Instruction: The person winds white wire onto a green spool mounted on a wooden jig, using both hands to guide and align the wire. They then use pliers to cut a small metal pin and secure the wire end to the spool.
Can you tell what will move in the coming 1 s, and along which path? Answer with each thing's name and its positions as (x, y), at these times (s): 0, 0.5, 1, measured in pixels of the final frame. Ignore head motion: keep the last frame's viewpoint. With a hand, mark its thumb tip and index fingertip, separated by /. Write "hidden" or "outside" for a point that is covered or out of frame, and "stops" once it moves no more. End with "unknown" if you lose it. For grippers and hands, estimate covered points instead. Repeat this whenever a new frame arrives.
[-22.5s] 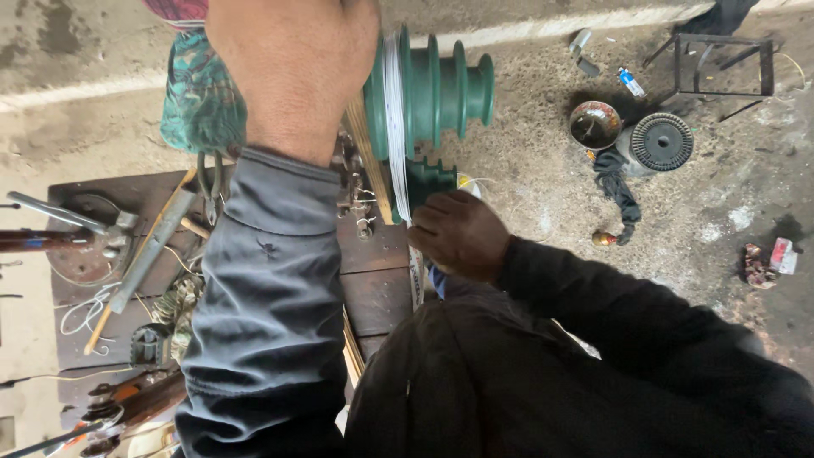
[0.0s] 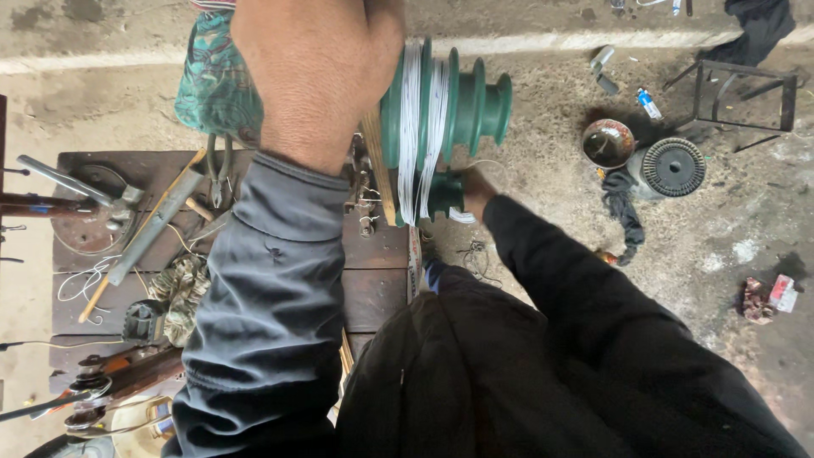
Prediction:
right hand: (434, 179)/(431, 176) (455, 133)/(482, 125) (438, 206)/(438, 204)

